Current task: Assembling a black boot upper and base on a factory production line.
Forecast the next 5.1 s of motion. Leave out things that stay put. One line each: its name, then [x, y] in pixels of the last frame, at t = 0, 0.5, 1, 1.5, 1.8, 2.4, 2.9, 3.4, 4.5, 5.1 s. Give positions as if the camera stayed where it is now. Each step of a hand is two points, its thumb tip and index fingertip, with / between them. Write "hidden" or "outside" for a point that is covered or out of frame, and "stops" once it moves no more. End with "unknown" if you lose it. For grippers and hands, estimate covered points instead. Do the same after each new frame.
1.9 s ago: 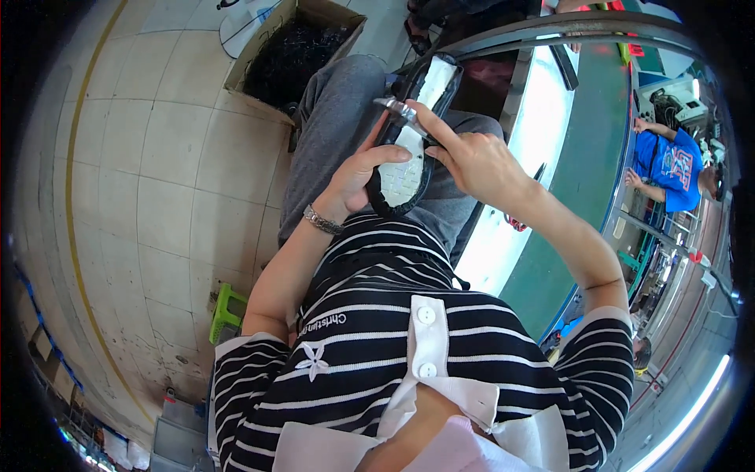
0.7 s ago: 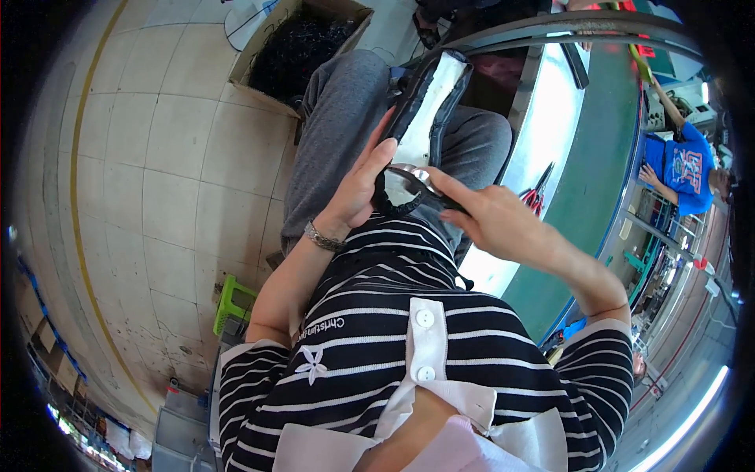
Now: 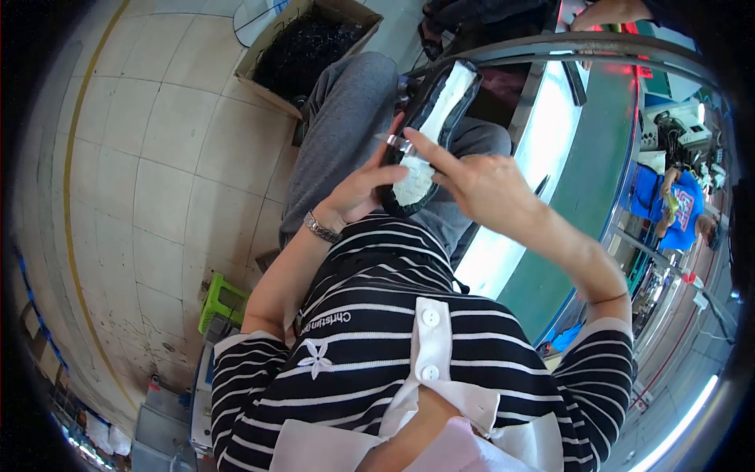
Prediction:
black leather ankle boot: [429, 133] [425, 134] [429, 131] [421, 133] [417, 129] [406, 129] [431, 131] [442, 166] [521, 257] [535, 280]
green-handled lasting pliers: [425, 157] [435, 180] [408, 178] [395, 224] [401, 210] [451, 142] [525, 213] [475, 231] [480, 262] [481, 253]
left hand: [399, 167]/[401, 126] [388, 145]/[403, 122] [404, 183]/[392, 129] [409, 208]/[404, 178] [404, 203]/[405, 176] [382, 148]/[386, 128] [423, 179]/[424, 110] [445, 179]/[434, 115] [513, 300]/[518, 277] [493, 464]/[511, 457]
right hand: [452, 174]/[415, 132] [468, 189]/[416, 171] [449, 189]/[387, 152] [422, 227]/[367, 212] [432, 212]/[386, 181] [443, 158]/[427, 101] [506, 202]/[497, 190] [466, 210]/[443, 228] [474, 238]/[486, 226] [453, 153]/[453, 150]

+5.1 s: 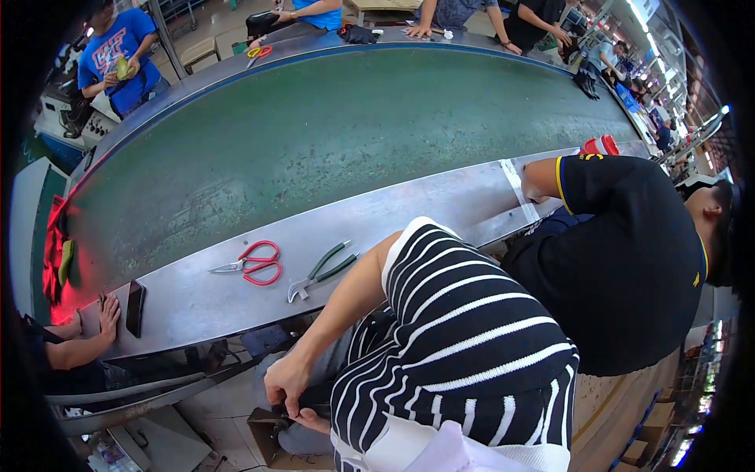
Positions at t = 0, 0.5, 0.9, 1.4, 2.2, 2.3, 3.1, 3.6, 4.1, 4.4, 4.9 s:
black leather ankle boot: [309, 401] [308, 401] [299, 379] [270, 363] [264, 400] [265, 400] [303, 418] [305, 431] [316, 443] [312, 433] [299, 420]
green-handled lasting pliers: [320, 273] [320, 273] [320, 273] [320, 273] [320, 273] [320, 273] [320, 273] [323, 271] [326, 270] [270, 371] [308, 406]
left hand: [556, 256]/[538, 250] [611, 222]/[612, 237] [297, 381]/[258, 377] [233, 421]/[205, 397] [227, 423]/[211, 425] [225, 422]/[212, 425] [339, 409]/[293, 429] [355, 410]/[321, 425] [321, 445]/[314, 434] [319, 434]/[311, 426] [332, 404]/[316, 399]
right hand: [296, 416]/[291, 405] [288, 409]/[274, 400] [304, 394]/[284, 378] [338, 370]/[311, 361] [335, 381]/[284, 371] [335, 379]/[280, 373] [358, 424]/[279, 411] [320, 348]/[273, 339] [328, 274]/[320, 270] [282, 382]/[256, 375] [324, 387]/[295, 408]

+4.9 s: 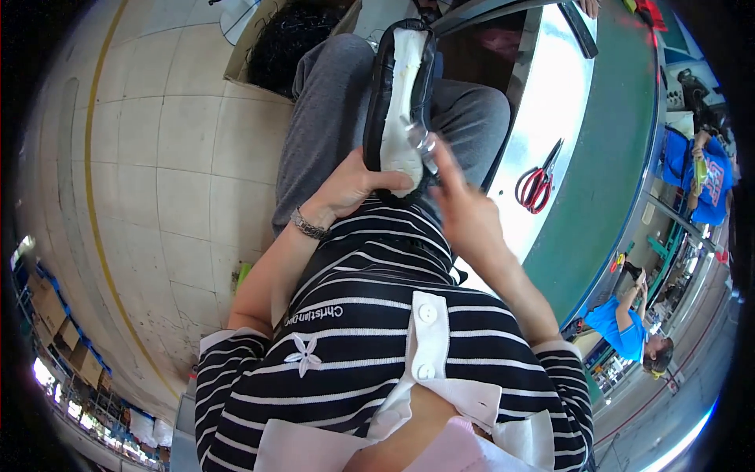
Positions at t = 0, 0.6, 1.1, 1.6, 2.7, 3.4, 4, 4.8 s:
black leather ankle boot: [401, 109] [397, 114] [401, 113] [393, 114] [406, 90] [404, 105] [406, 109] [396, 113]
green-handled lasting pliers: [432, 157] [497, 186] [429, 125] [458, 60] [327, 74] [408, 161] [419, 164] [393, 125]
left hand: [409, 182]/[409, 150] [401, 186]/[402, 154] [405, 185]/[410, 150] [395, 184]/[397, 151] [401, 173]/[395, 144] [411, 180]/[405, 158] [375, 125]/[410, 141] [341, 126]/[385, 114]
right hand: [438, 194]/[440, 140] [467, 208]/[502, 148] [438, 156]/[432, 100] [445, 85]/[455, 30] [286, 98]/[287, 101] [462, 168]/[381, 143] [467, 172]/[394, 146] [410, 148]/[374, 97]

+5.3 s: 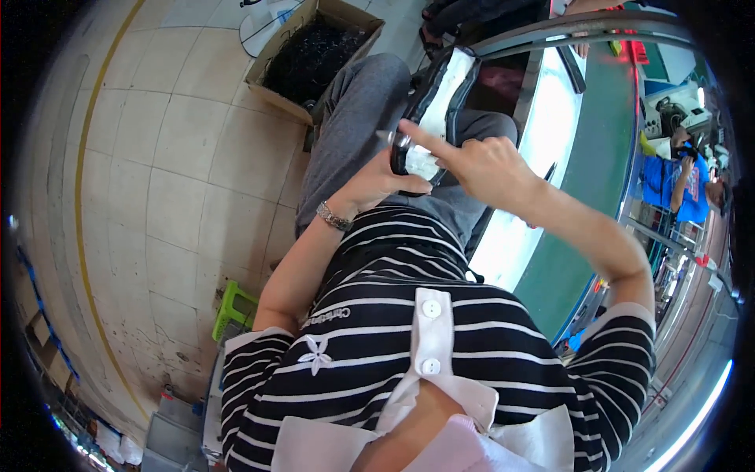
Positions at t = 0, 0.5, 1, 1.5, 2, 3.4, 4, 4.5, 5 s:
black leather ankle boot: [433, 118] [435, 122] [434, 121] [425, 123] [440, 125] [443, 160] [437, 162] [439, 192] [482, 178]
green-handled lasting pliers: [425, 149] [396, 221] [454, 113] [476, 60] [519, 202] [488, 221] [497, 246] [508, 246] [508, 246]
left hand: [427, 185]/[430, 162] [429, 192]/[430, 167] [430, 191]/[431, 164] [417, 190]/[412, 147] [452, 152]/[438, 92] [472, 131]/[444, 110] [454, 121]/[431, 103] [445, 105]/[453, 161] [542, 148]/[511, 172]
right hand: [460, 174]/[407, 130] [436, 221]/[376, 210] [454, 137]/[432, 89] [482, 88]/[464, 39] [524, 200]/[502, 196] [479, 206]/[467, 223] [494, 253]/[507, 232] [473, 225]/[474, 209] [498, 167]/[454, 153]

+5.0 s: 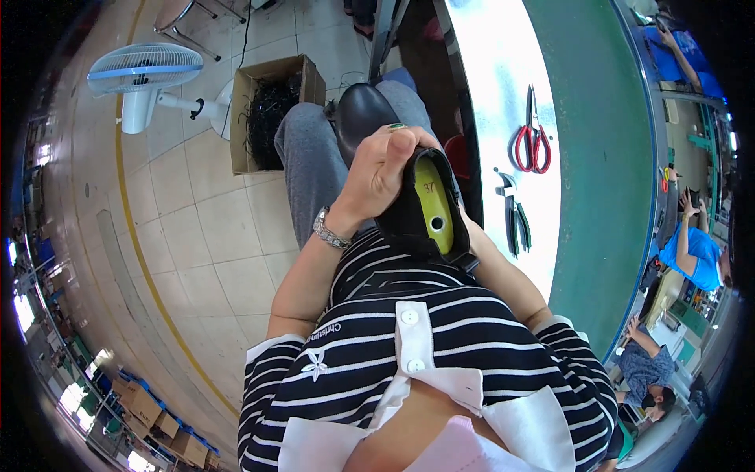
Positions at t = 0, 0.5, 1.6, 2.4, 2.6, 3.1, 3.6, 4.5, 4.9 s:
black leather ankle boot: [407, 183] [384, 179] [380, 183] [401, 197] [402, 181] [428, 179] [473, 205] [529, 175] [628, 241]
left hand: [401, 139]/[433, 158] [316, 98]/[325, 91] [400, 100]/[362, 64] [410, 149]/[416, 137] [407, 107]/[411, 79] [276, 129]/[347, 91] [437, 322]/[448, 258] [496, 198]/[486, 146] [501, 232]/[540, 217]
right hand: [431, 152]/[392, 160] [420, 158]/[362, 186] [440, 179]/[381, 153] [409, 155]/[359, 179] [417, 155]/[365, 178] [431, 150]/[380, 189] [461, 99]/[411, 108] [482, 109]/[480, 93] [542, 133]/[505, 123]

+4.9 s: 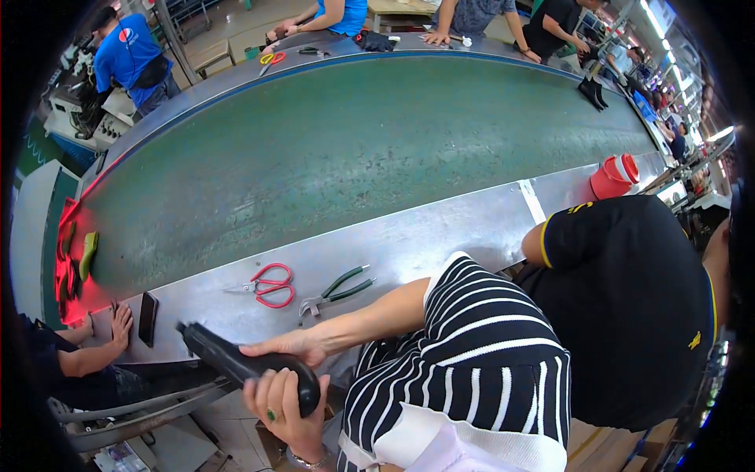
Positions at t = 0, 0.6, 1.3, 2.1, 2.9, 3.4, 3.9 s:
black leather ankle boot: [254, 366] [231, 315] [214, 314] [251, 261] [357, 150] [342, 146] [108, 450]
left hand: [324, 381]/[294, 374] [306, 377]/[260, 356] [271, 315]/[258, 316] [301, 304]/[277, 304] [192, 428]/[176, 414] unknown
right hand: [242, 342]/[248, 377] [231, 310]/[231, 328] [258, 268]/[252, 264] [275, 291]/[282, 248] [357, 150]/[374, 131] [346, 163]/[363, 139] [172, 295]/[154, 276]

